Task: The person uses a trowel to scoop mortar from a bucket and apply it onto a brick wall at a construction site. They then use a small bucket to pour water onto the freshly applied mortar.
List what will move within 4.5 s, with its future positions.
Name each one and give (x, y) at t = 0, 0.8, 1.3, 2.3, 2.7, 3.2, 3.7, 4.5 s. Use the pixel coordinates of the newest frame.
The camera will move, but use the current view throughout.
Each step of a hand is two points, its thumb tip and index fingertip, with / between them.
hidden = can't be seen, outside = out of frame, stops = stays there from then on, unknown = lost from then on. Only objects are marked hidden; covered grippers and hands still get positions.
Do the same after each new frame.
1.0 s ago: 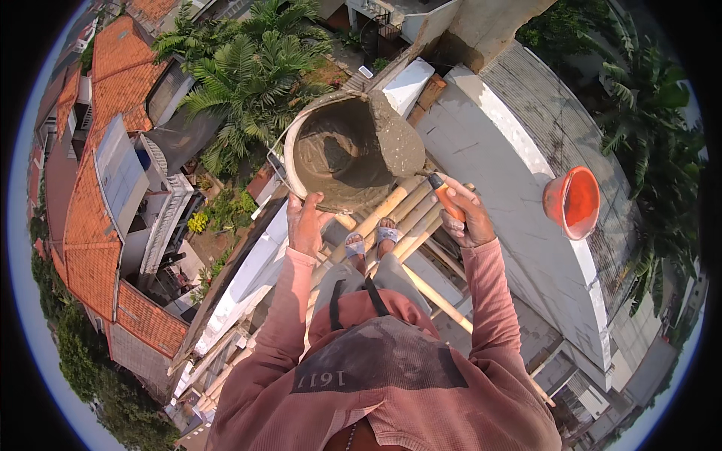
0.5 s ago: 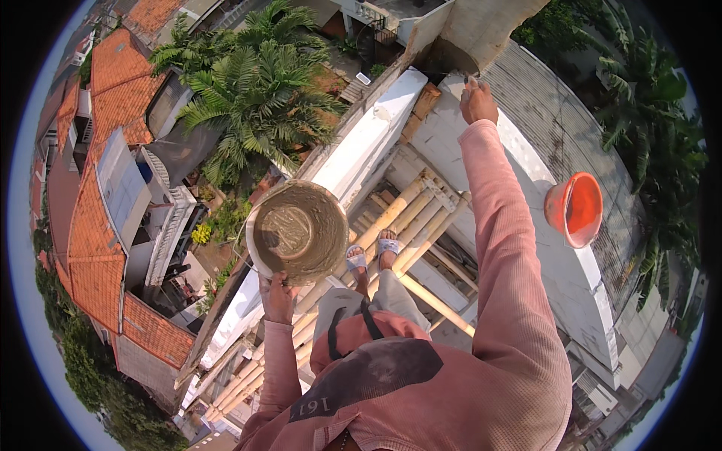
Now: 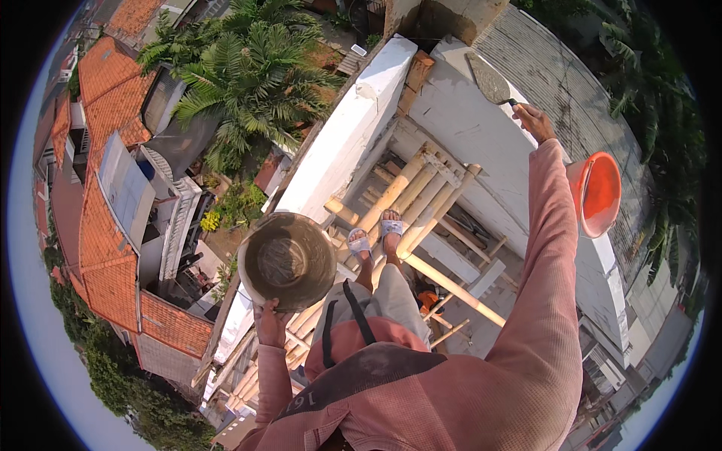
gray mortar bucket: (287, 262) (280, 254) (280, 259) (320, 289) (304, 313) (298, 343) (373, 362) (398, 355)
trowel with orange handle: (493, 85) (593, 200) (580, 205) (441, 222) (423, 198) (362, 216) hidden hidden
small orange bucket: (594, 194) (594, 194) (589, 196) (445, 210) (430, 187) (421, 195) (421, 195) hidden
left hand: (275, 302)/(267, 289) (263, 292)/(263, 284) (262, 296)/(264, 289) (301, 323)/(294, 310) (298, 344)/(289, 330) (311, 374)/(314, 366) (389, 369)/(395, 363) (402, 355)/(406, 347)
right hand: (517, 107)/(515, 109) (603, 215)/(602, 223) (597, 210)/(605, 218) (459, 233)/(463, 232) (439, 210)/(438, 210) (363, 215)/(362, 199) (301, 235)/(284, 218) (294, 204)/(278, 186)

